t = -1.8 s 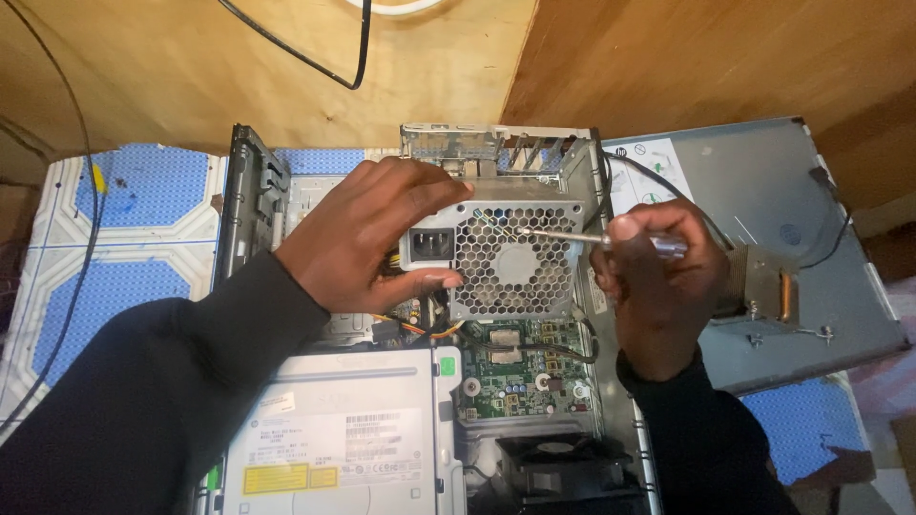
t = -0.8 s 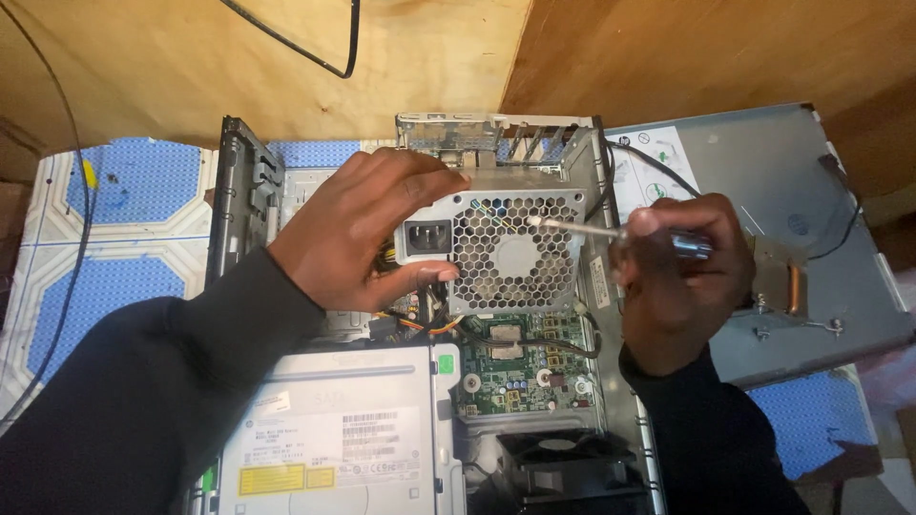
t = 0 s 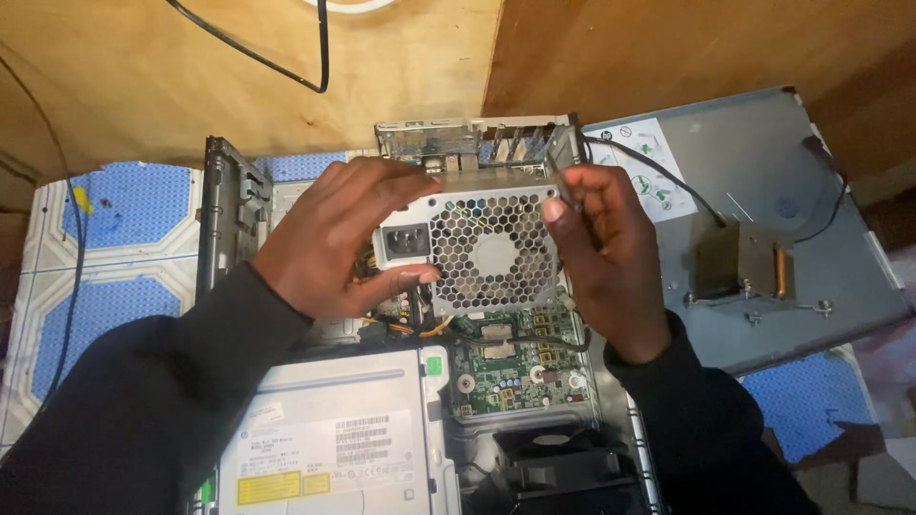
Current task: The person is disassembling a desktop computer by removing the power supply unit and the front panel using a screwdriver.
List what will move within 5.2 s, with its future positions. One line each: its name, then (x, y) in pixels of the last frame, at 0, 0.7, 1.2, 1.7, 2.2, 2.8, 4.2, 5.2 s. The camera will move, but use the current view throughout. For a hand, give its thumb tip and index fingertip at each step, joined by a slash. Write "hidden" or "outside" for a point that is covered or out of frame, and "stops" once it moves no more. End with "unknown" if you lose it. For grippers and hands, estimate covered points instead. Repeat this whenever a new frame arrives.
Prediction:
screwdriver with clear handle: (567, 195) (616, 405) (597, 471) (607, 508) (600, 505) outside outside outside
gray power supply unit with fan grille: (469, 246) (470, 251) (483, 279) (491, 309) stops
left hand: (434, 278)/(431, 182) (418, 270)/(400, 164) (371, 286)/(345, 217) outside outside outside outside/(546, 461) (579, 514)/(533, 469)
right hand: (550, 206)/(558, 185) (578, 395)/(565, 384) (572, 495)/(586, 472) outside/(576, 477) outside/(571, 476) outside/(577, 460) outside/(638, 418) outside

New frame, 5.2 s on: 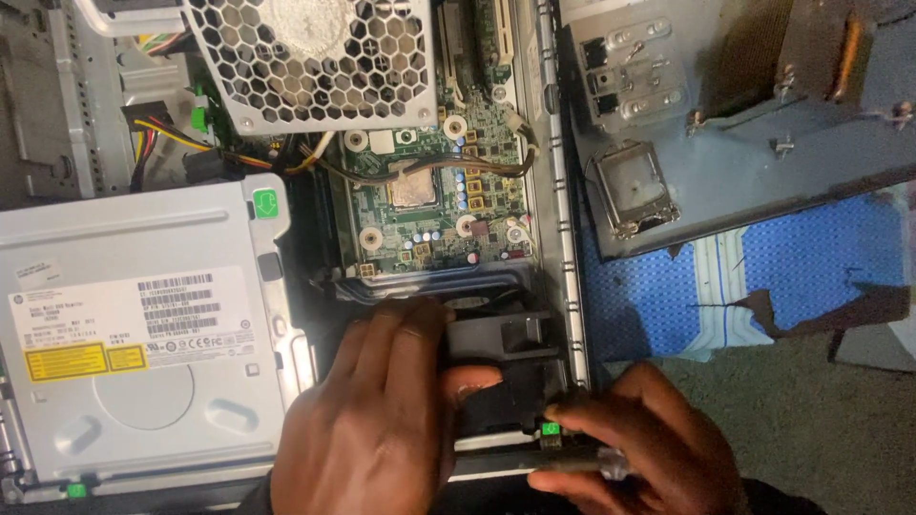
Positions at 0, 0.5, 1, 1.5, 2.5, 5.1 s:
screwdriver with clear handle: (572, 462) (609, 491) (652, 492) (654, 423) (648, 443) hidden
black plastic front panel: (308, 486) (308, 486) (293, 496) outside outside outside
left hand: (487, 369)/(433, 319) (468, 459)/(439, 426) (487, 497)/(455, 456) (509, 512)/(455, 477) (515, 493)/(539, 373) outside
right hand: (544, 490)/(562, 418) (578, 468)/(602, 433) (581, 455)/(623, 427) (614, 401)/(599, 400) (609, 431)/(604, 410) unknown

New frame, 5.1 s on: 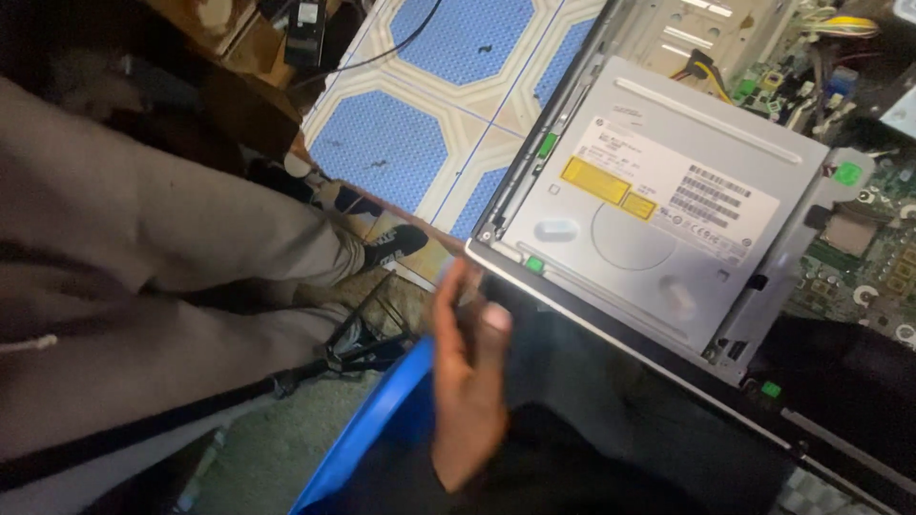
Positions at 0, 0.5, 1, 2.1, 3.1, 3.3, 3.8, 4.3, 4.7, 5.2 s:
screwdriver with clear handle: hidden hidden hidden hidden (555, 249) (543, 243) (526, 196) (658, 337) (649, 325) (633, 307)
black plastic front panel: (716, 389) (707, 396) (694, 373) (685, 342) (554, 293) (539, 286) (638, 315) (613, 319) (625, 334) (631, 341)
left hand: (514, 322)/(490, 281) (480, 278)/(457, 239) (486, 280)/(460, 241) (486, 267)/(457, 226) (490, 264)/(463, 223) (487, 262)/(461, 220) (486, 256)/(456, 215) (483, 264)/(454, 227) (480, 273)/(454, 229) (474, 268)/(450, 226)

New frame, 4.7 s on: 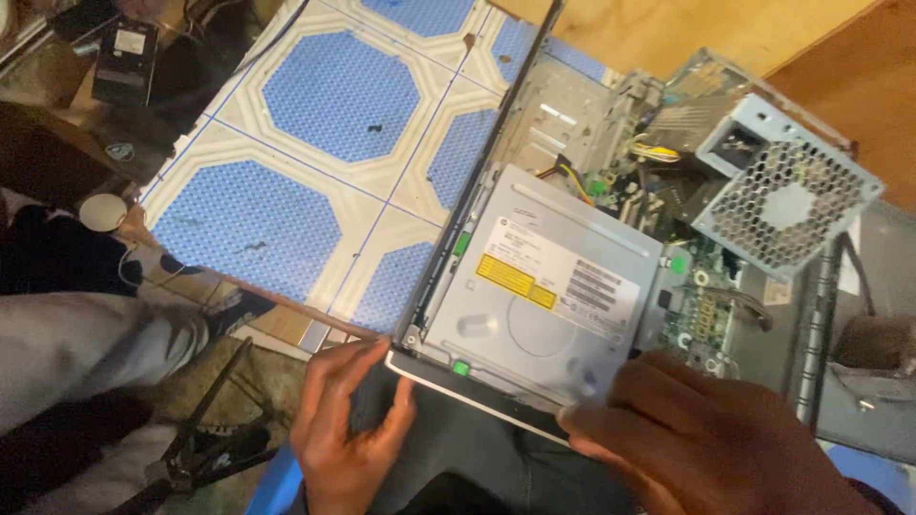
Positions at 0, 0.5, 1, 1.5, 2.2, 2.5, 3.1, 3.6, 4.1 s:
screwdriver with clear handle: (563, 406) (558, 404) (551, 401) (587, 418) (715, 496) (721, 509) (692, 444) (678, 488) (652, 513)
black plastic front panel: (551, 425) (558, 434) (580, 451) (584, 458) (609, 466) (615, 471) (614, 492) (606, 486) (600, 481)
left hand: (407, 380)/(378, 342) (403, 380)/(377, 344) (400, 386)/(372, 352) (400, 385)/(375, 360) (421, 400)/(388, 361) (562, 478)/(575, 429) (584, 503)/(592, 461) (579, 500)/(582, 462) (568, 495)/(582, 458)
right hand: (614, 473)/(586, 428) (582, 465)/(581, 433) (559, 403)/(551, 398) (583, 443)/(574, 423) outside/(703, 488) outside/(705, 508) (695, 444)/(681, 437) (661, 510)/(668, 501) outside

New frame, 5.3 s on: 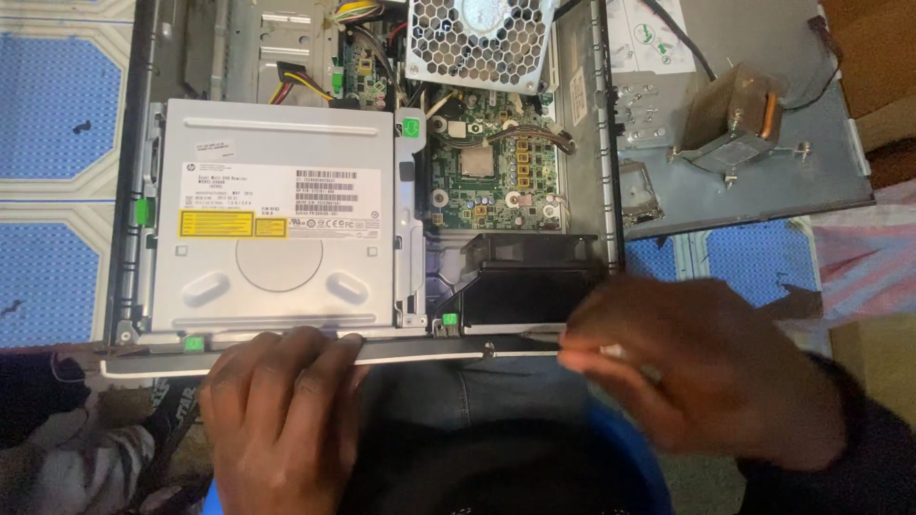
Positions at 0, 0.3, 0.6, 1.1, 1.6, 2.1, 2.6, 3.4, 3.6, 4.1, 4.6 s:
screwdriver with clear handle: (572, 340) (550, 361) (549, 359) (577, 330) (518, 350) (522, 362) (520, 258) (490, 269) (493, 266) (539, 332) (654, 420)
black plastic front panel: (375, 351) (373, 352) (374, 351) (379, 347) (374, 348) (379, 351) (384, 344) (383, 347) (385, 354) (382, 400) (412, 438)
left hand: (360, 374)/(348, 342) (361, 374)/(349, 342) (359, 375)/(349, 339) (358, 370)/(346, 339) (360, 370)/(345, 339) (359, 375)/(350, 340) (368, 364)/(355, 334) (378, 361)/(358, 337) (379, 362)/(363, 342) (378, 408)/(367, 399) (382, 464)/(362, 453)
right hand: (580, 374)/(575, 352) (566, 431)/(569, 393) (570, 420)/(568, 388) (548, 354)/(551, 337) (547, 405)/(530, 371) (547, 416)/(552, 395) (522, 253)/(527, 255) (458, 368)/(469, 303) (449, 365)/(467, 305) (470, 406)/(501, 391) (548, 456)/(574, 405)

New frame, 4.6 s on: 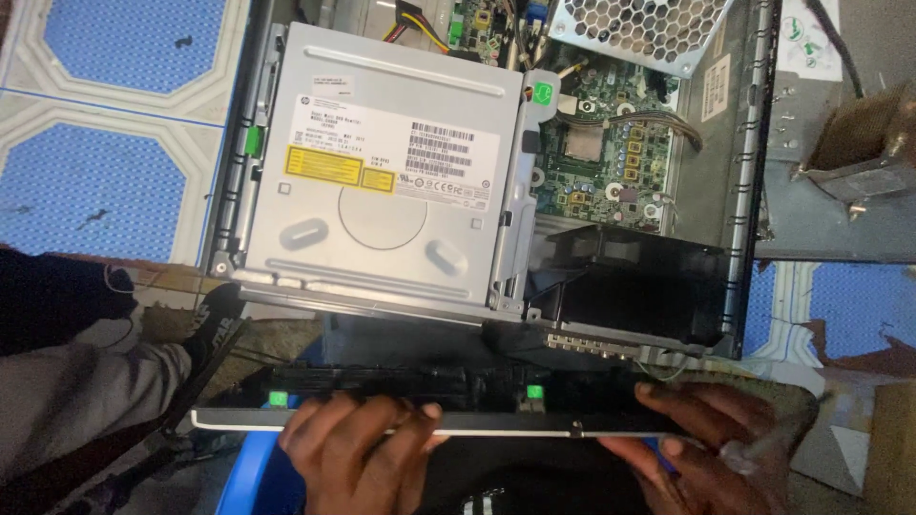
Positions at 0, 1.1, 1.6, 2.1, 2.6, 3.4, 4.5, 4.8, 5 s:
screwdriver with clear handle: (741, 455) hidden (585, 425) (583, 409) (573, 398) (566, 406) (505, 379) (489, 372) (465, 387)
black plastic front panel: (472, 409) (254, 437) outside outside (18, 183) (102, 154) (191, 94) (193, 93) (191, 84)
left hand: (444, 429)/(431, 413) outside/(226, 370) outside/(38, 386) outside/(29, 277) outside/(45, 126) outside/(43, 155) (129, 100)/(147, 83) (139, 113)/(129, 79) (150, 118)/(127, 78)
right hand: (601, 458)/(657, 419) (466, 472)/(472, 470) (495, 479)/(498, 471) (518, 445)/(528, 440) (514, 443)/(524, 442) (522, 445)/(524, 452) unknown

